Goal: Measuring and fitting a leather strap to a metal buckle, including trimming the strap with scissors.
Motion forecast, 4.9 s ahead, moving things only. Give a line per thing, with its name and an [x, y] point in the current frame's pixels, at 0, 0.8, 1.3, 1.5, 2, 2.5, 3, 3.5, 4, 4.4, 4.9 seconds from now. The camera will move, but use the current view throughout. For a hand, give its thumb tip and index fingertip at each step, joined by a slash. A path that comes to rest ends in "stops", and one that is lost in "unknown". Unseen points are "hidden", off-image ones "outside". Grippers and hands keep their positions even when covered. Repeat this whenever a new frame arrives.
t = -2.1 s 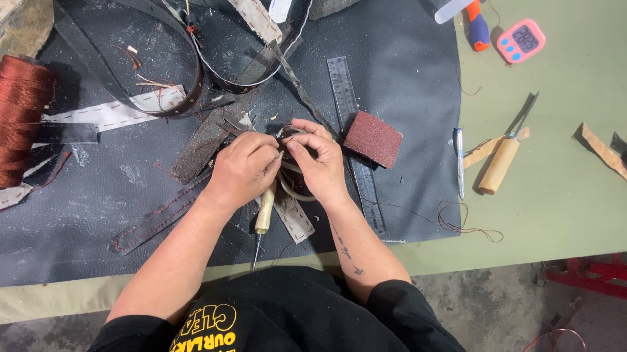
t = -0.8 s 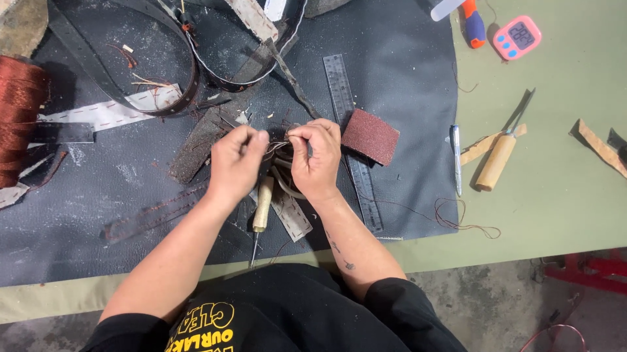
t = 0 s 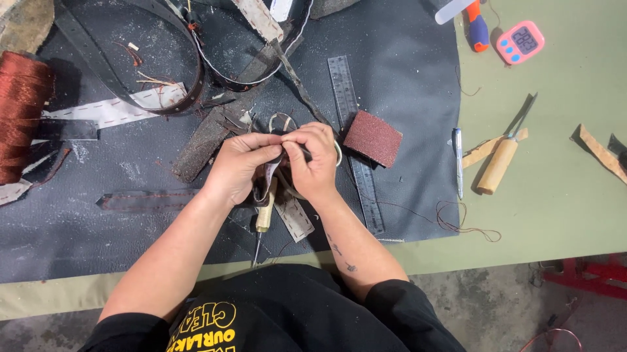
dark stitched leather strap with metal buckle: [265, 184] [260, 177] [260, 177] [259, 179] [253, 181] [253, 182] [256, 180] [257, 180] [258, 181] [260, 181] [249, 178]
long reddish-brown thread: [429, 220] [424, 218] [422, 217] [423, 218] [421, 218] [422, 217] [422, 216] [422, 216] [422, 215] [422, 211] [421, 207]
left hand: [281, 149]/[281, 141] [274, 135]/[272, 129] [273, 137]/[271, 132] [271, 143]/[272, 136] [267, 146]/[273, 140] [269, 151]/[275, 144] [270, 149]/[276, 142] [271, 145]/[275, 139] [270, 147]/[271, 140] [276, 148]/[276, 138] [264, 134]/[263, 134]
right hand: [288, 138]/[285, 140] [285, 137]/[286, 129] [279, 139]/[277, 138] [275, 142]/[271, 146] [275, 147]/[276, 150] [275, 145]/[275, 148] [279, 138]/[280, 140] [281, 142]/[277, 139] [282, 141]/[276, 141] [285, 140]/[279, 139] [278, 153]/[281, 145]

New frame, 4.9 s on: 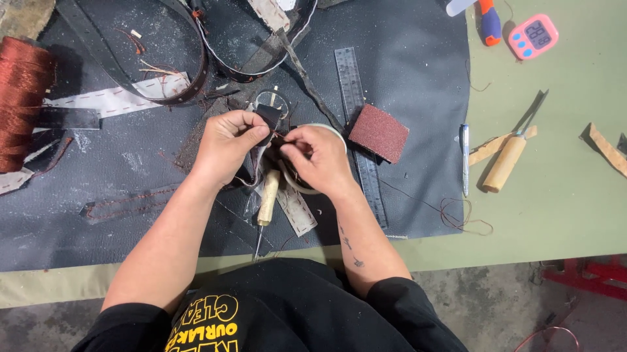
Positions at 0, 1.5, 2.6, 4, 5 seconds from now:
long reddish-brown thread: [427, 204] [470, 216] [420, 209] [416, 216] [415, 216]
left hand: [269, 127]/[268, 126] [254, 118]/[249, 117] [255, 119]/[253, 120] [263, 120]/[259, 122] [269, 125]/[267, 128]
right hand: [283, 146]/[286, 138] [378, 159]/[378, 141] [276, 125]/[278, 128] [273, 131]/[281, 111] [295, 118]/[291, 127]

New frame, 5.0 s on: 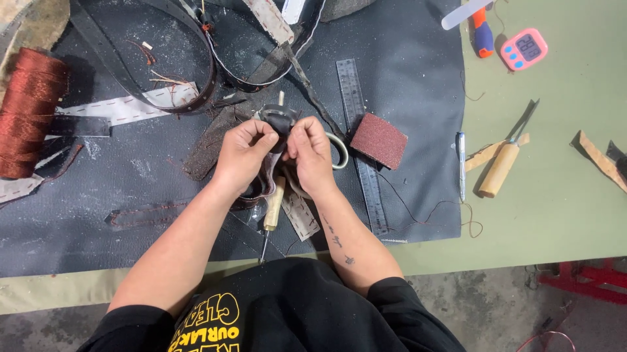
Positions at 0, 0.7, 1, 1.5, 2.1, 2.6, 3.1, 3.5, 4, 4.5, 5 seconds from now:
left hand: [274, 133]/[272, 136] [265, 149]/[265, 150] [265, 152]/[264, 158] [279, 147]/[276, 158] [277, 139]/[275, 147] [275, 136]/[272, 144] [273, 131]/[271, 139] [279, 143]/[277, 132] [285, 146]/[275, 131] [289, 147]/[279, 132] [276, 151]/[280, 138]
right hand: [299, 126]/[296, 135] [290, 128]/[288, 140] [289, 128]/[287, 139] [296, 126]/[293, 136] [294, 124]/[292, 137] [293, 127]/[291, 139] [277, 139]/[276, 134] [284, 136]/[284, 136] [288, 132]/[289, 131] [290, 133]/[291, 133] [288, 139]/[291, 140]

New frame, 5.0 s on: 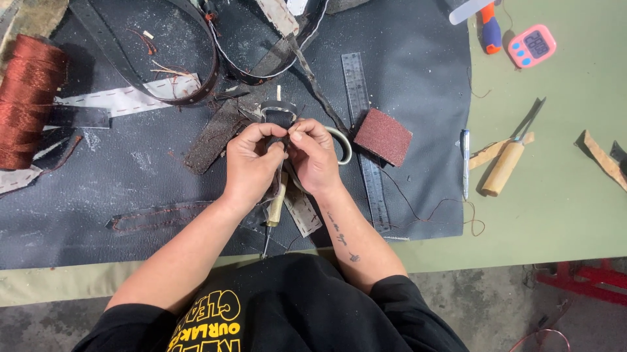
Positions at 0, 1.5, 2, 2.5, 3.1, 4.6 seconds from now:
dark stitched leather strap with metal buckle: [272, 186] [272, 185] [252, 174] [244, 169] [261, 175] [256, 180]
left hand: [279, 146]/[284, 132] [287, 141]/[285, 135] [251, 111]/[246, 112] [232, 101]/[230, 102] [275, 128]/[268, 127] [261, 121]/[260, 125]
right hand: [292, 133]/[295, 135] [288, 134]/[288, 136] [272, 136]/[274, 127] [317, 121]/[318, 112] [288, 131]/[285, 134] [286, 135]/[294, 152]

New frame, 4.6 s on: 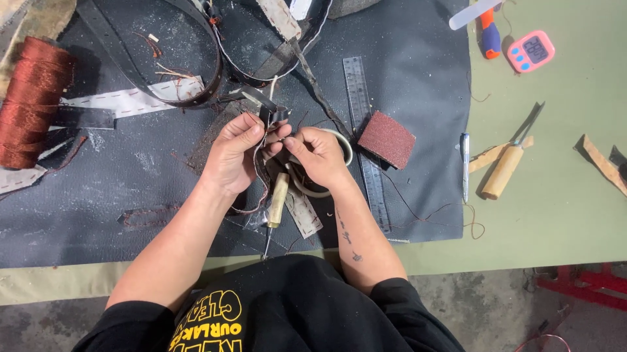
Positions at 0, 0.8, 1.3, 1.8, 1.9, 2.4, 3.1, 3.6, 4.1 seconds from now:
left hand: [263, 124]/[263, 128] [275, 132]/[269, 131] [272, 124]/[267, 125] [274, 126]/[269, 123] [274, 126]/[269, 124] [281, 133]/[274, 129] [278, 136]/[281, 134] [278, 137]/[282, 138] [281, 143]/[284, 136]
right hand: [288, 138]/[295, 154] [283, 144]/[286, 145] [284, 160]/[277, 156] [294, 137]/[283, 115] [292, 138]/[283, 123] [296, 144]/[285, 133] [287, 140]/[287, 129] [282, 138]/[284, 131] [294, 135]/[290, 138]

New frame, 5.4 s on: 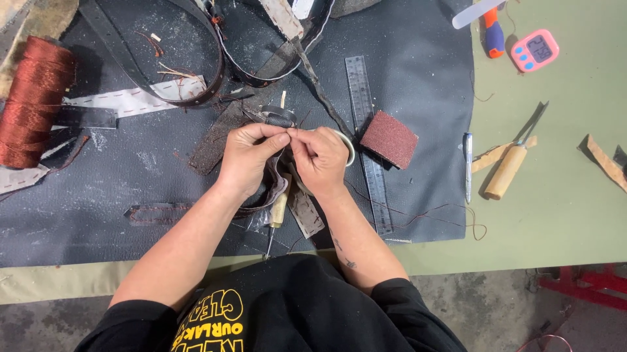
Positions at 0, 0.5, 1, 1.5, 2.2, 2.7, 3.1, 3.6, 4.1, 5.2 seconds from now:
dark stitched leather strap with metal buckle: [273, 184] [266, 185] [264, 185] [260, 184] [259, 183] [260, 181] [259, 180] [257, 179] [271, 175] [274, 178]
left hand: [289, 135]/[286, 129] [277, 125]/[276, 126] [272, 124]/[273, 128] [257, 119]/[260, 124] [258, 121]/[261, 127] [253, 113]/[255, 119] [248, 110]/[251, 118] [250, 113]/[250, 121] [272, 121]/[271, 126] [284, 132]/[283, 136]
right hand: [293, 133]/[287, 133] [281, 140]/[290, 131] [308, 135]/[303, 122] [322, 120]/[320, 142] [342, 109]/[344, 133] [382, 108]/[368, 127] [313, 123]/[314, 147] [316, 119]/[316, 147] [285, 133]/[290, 121] [288, 135]/[288, 133]

